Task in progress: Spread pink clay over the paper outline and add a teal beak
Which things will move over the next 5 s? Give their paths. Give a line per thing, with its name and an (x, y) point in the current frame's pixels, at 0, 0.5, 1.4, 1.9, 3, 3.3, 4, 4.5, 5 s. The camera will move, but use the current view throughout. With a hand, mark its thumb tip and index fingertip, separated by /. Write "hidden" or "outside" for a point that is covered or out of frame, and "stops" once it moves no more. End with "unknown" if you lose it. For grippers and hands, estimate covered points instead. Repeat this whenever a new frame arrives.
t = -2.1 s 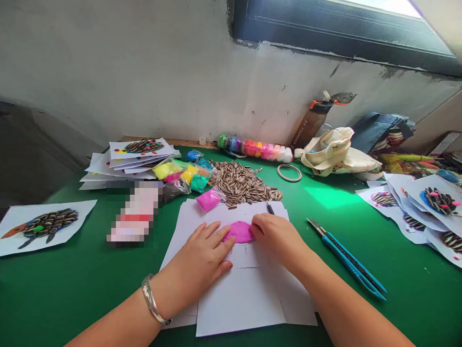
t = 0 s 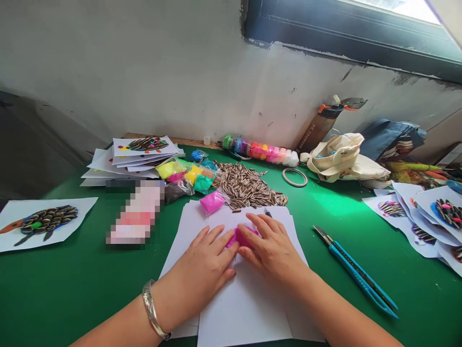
right hand: (241, 246)/(240, 228) (243, 246)/(240, 227) (255, 238)/(251, 223) (248, 244)/(248, 228) (261, 237)/(256, 223) (250, 248)/(249, 231) (253, 247)/(252, 233) (254, 251)/(252, 235) (258, 245)/(255, 229)

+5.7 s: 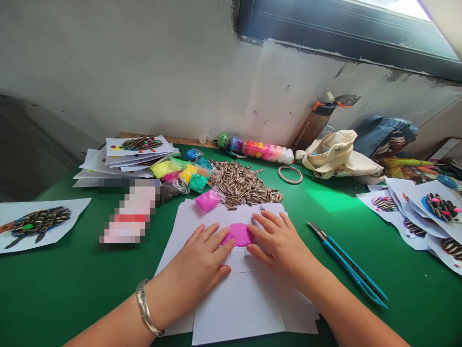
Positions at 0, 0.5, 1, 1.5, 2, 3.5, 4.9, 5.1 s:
left hand: (225, 264)/(237, 243) (225, 263)/(236, 243) (224, 264)/(237, 242) (224, 263)/(238, 241) (225, 263)/(234, 247) (123, 209)/(136, 199) (222, 267)/(232, 247) (222, 267)/(232, 246)
right hand: (250, 244)/(247, 228) (245, 244)/(244, 229) (239, 241)/(239, 223) (240, 240)/(238, 222) (233, 243)/(231, 230) (239, 243)/(233, 230) (236, 242)/(232, 229) (235, 242)/(231, 229)

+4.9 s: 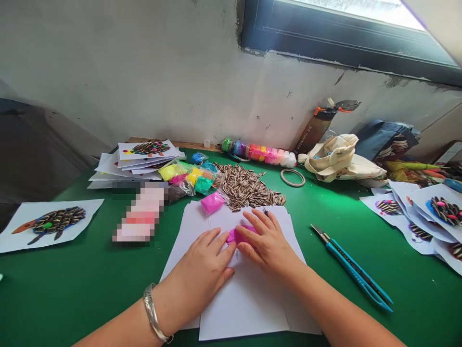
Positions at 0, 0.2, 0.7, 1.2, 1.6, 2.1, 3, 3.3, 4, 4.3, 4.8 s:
right hand: (240, 243)/(236, 230) (240, 243)/(236, 230) (237, 245)/(233, 233) (236, 246)/(233, 234) (259, 238)/(253, 226) (250, 243)/(247, 228) (253, 245)/(248, 229) (263, 246)/(255, 233) (250, 258)/(241, 247) (250, 259)/(241, 248) (249, 266)/(240, 251)

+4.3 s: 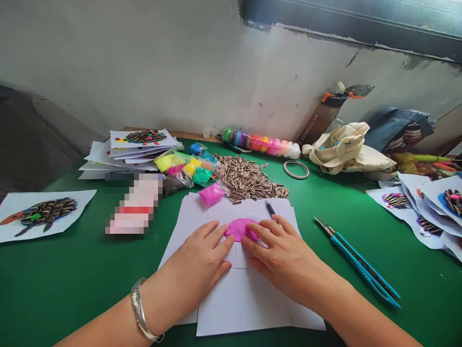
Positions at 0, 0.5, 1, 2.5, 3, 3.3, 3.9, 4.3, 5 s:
right hand: (251, 253)/(240, 241) (250, 260)/(239, 245) (249, 258)/(237, 246) (262, 257)/(250, 244) (262, 258)/(248, 243) (260, 260)/(246, 249) (267, 255)/(254, 248) (264, 256)/(252, 249) (267, 252)/(253, 240)

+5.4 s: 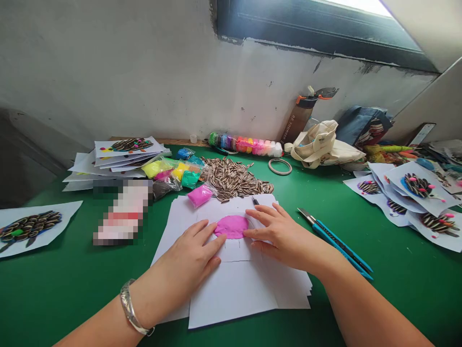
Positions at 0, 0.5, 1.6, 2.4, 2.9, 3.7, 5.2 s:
right hand: (254, 244)/(242, 240) (256, 243)/(244, 240) (256, 241)/(243, 232) (258, 240)/(249, 241) (258, 243)/(246, 238) (257, 243)/(248, 236) (256, 241)/(248, 230)

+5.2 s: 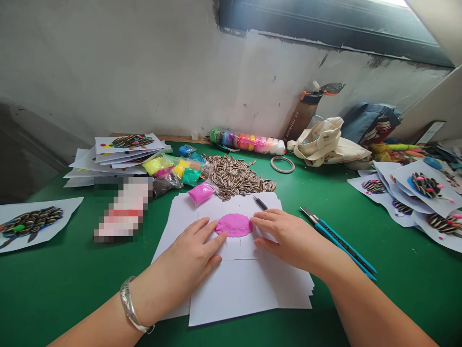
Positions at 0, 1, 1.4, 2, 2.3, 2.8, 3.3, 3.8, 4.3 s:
left hand: (217, 252)/(228, 236) (216, 253)/(228, 236) (216, 252)/(227, 236) (216, 252)/(228, 237) (216, 253)/(229, 235) (216, 253)/(225, 236) (239, 252)/(245, 229) (238, 256)/(245, 230) (238, 256)/(246, 229)
right hand: (257, 239)/(250, 229) (252, 242)/(254, 232) (248, 246)/(246, 226) (249, 245)/(246, 220) (248, 245)/(248, 226) (248, 245)/(249, 227) (258, 243)/(249, 216) (258, 238)/(250, 230) (257, 241)/(247, 223)

